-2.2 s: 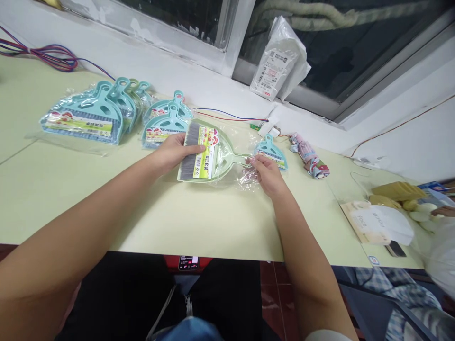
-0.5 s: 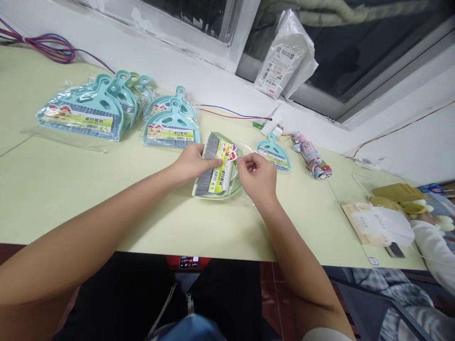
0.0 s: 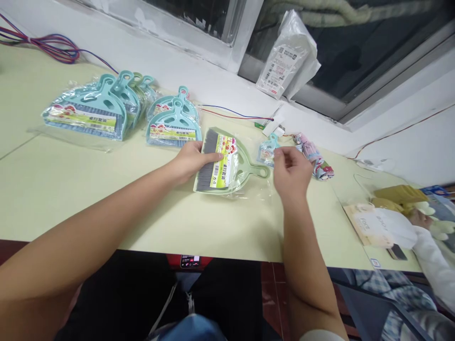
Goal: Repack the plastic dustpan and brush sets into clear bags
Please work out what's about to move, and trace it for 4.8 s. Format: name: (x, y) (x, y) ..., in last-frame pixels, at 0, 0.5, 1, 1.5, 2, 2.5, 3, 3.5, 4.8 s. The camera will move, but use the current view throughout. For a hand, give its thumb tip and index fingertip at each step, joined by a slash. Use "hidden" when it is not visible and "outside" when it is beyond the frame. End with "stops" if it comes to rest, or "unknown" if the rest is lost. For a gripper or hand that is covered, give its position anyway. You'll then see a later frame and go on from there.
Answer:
green dustpan and brush set: (226, 164) (222, 156) (228, 153) (228, 152) (231, 150) (230, 150) (227, 153) (227, 152) (230, 151)
clear plastic bag: (245, 169) (239, 163) (240, 159) (240, 158) (240, 156) (238, 156) (234, 157) stops
left hand: (227, 157)/(221, 153) (220, 148)/(215, 143) (210, 153)/(219, 145) (218, 161)/(223, 142) (220, 167)/(227, 139) (223, 162)/(217, 138) (217, 157)/(205, 126) (212, 157)/(220, 139) (215, 141)/(216, 146)
right hand: (274, 153)/(270, 156) (265, 159)/(264, 162) (266, 159)/(265, 162) (266, 159)/(265, 162) (268, 157)/(266, 161) (264, 158)/(262, 162) (260, 159)/(260, 162) (261, 159)/(260, 163) (267, 158)/(265, 161)

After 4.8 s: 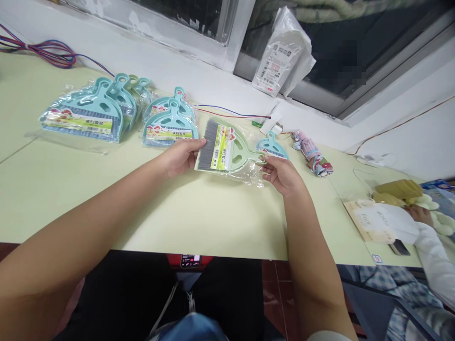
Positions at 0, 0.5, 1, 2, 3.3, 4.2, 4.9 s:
green dustpan and brush set: (226, 150) (227, 149) (228, 148) (228, 149) (251, 191) (277, 179) (278, 159)
clear plastic bag: (230, 153) (230, 153) (228, 151) (224, 150) (246, 194) (274, 182) (277, 162)
right hand: (263, 155)/(262, 159) (264, 155)/(264, 158) (265, 155)/(264, 158) (268, 155)/(265, 159) (277, 175)/(277, 175) (293, 155)/(292, 153) (283, 131)/(279, 130)

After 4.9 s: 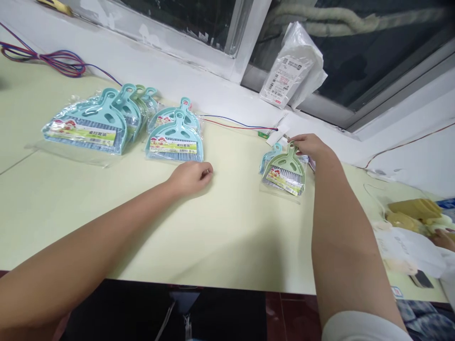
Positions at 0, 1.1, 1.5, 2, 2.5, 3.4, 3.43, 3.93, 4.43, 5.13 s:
green dustpan and brush set: (285, 172) (280, 167) (280, 164) (281, 165) (279, 165) (280, 173) (280, 173) (281, 177) stops
clear plastic bag: (284, 175) (280, 170) (280, 167) (282, 168) (279, 168) (280, 178) (280, 178) (281, 184) stops
light blue dustpan: (175, 139) (175, 139) (175, 139) (175, 139) (175, 139) (175, 139) (175, 139) (175, 139) (177, 141) (181, 156)
light blue hand brush: (175, 142) (175, 142) (175, 142) (175, 142) (175, 142) (175, 142) (175, 142) (175, 142) (178, 144) (180, 157)
yellow-green printed label card: (173, 146) (173, 146) (173, 146) (173, 146) (173, 146) (173, 146) (173, 146) (173, 146) (181, 149) (167, 164)
clear plastic bag: (175, 142) (175, 142) (175, 142) (175, 142) (175, 142) (175, 142) (175, 142) (175, 142) (180, 145) (182, 157)
left hand: (209, 176)/(211, 178) (208, 177)/(210, 180) (209, 177)/(209, 180) (209, 177)/(209, 180) (209, 177)/(209, 180) (210, 178)/(209, 180) (210, 178)/(209, 181) (211, 179)/(210, 181) (176, 144)/(179, 133) (200, 177)/(202, 180)
right hand: (291, 144)/(287, 142) (277, 187)/(276, 191) (277, 183)/(274, 183) (277, 182)/(276, 183) (278, 186)/(275, 186) (277, 193)/(274, 194) (277, 193)/(274, 194) (276, 194)/(274, 193) (238, 193)/(237, 197) (178, 306)/(183, 307)

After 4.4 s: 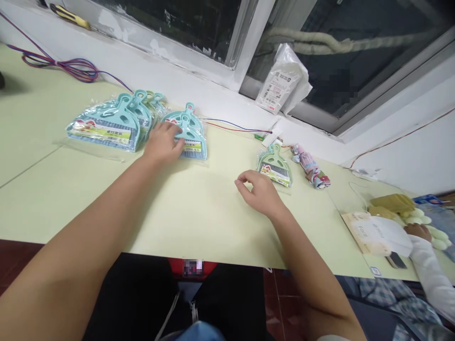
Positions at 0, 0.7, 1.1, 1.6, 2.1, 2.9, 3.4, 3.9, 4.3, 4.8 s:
light blue dustpan: (186, 140) (189, 153) (201, 166) (217, 179) (210, 186) (217, 169) (221, 161) (223, 160) stops
light blue hand brush: (187, 143) (189, 154) (200, 168) (216, 182) (207, 186) (215, 169) (219, 161) (220, 160) stops
yellow-green printed label card: (191, 147) (180, 159) (192, 172) (216, 188) (201, 184) (208, 166) (214, 159) (214, 157) (217, 160) (213, 160)
clear plastic bag: (188, 144) (191, 154) (203, 168) (216, 185) (205, 188) (214, 170) (219, 163) (223, 163) (230, 163) (230, 161)
left hand: (185, 143)/(187, 134) (206, 172)/(207, 175) (217, 189)/(218, 193) (206, 189)/(200, 195) (180, 176)/(174, 179) (193, 153)/(191, 159) (207, 151)/(201, 159) (208, 152)/(200, 156) (210, 152)/(212, 154) (215, 154)/(216, 154)
right hand: (240, 184)/(239, 188) (186, 288)/(190, 290) (190, 321)/(203, 314) (234, 176)/(234, 169) (236, 176)/(238, 186) (247, 173)/(246, 173) (253, 166)/(251, 169) (245, 169)/(243, 173) (254, 166)/(252, 171) (252, 167)/(249, 172)

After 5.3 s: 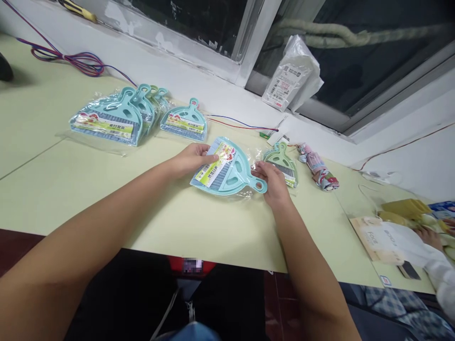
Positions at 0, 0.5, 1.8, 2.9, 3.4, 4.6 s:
light blue dustpan: (226, 171) (224, 173) (222, 154) (247, 147) (246, 148) (220, 161)
light blue hand brush: (223, 170) (221, 172) (219, 154) (245, 147) (245, 147) (218, 160)
yellow-green printed label card: (215, 164) (215, 165) (209, 150) hidden (213, 153) hidden
clear plastic bag: (235, 172) (239, 177) (250, 145) stops
left hand: (223, 159)/(222, 158) (222, 161)/(223, 159) (212, 145)/(212, 144) unknown
right hand: (261, 161)/(259, 165) (261, 165)/(263, 170) (263, 161)/(261, 156) (274, 158)/(271, 163) (274, 158)/(271, 163) (243, 174)/(243, 171)

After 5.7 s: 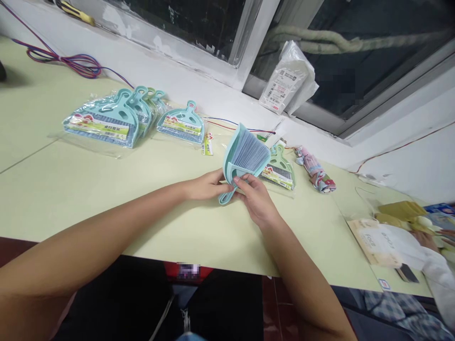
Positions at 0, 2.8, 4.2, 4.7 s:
light blue dustpan: (242, 159) (195, 134) (179, 178) (179, 178)
light blue hand brush: (247, 158) (249, 168) (246, 165) (250, 160)
left hand: (237, 188)/(241, 182) (181, 120)/(178, 130) (190, 144)/(173, 150) (189, 160)/(188, 153)
right hand: (235, 176)/(240, 183) (255, 179)/(259, 177) (252, 179)/(255, 174) (249, 171)/(254, 171)

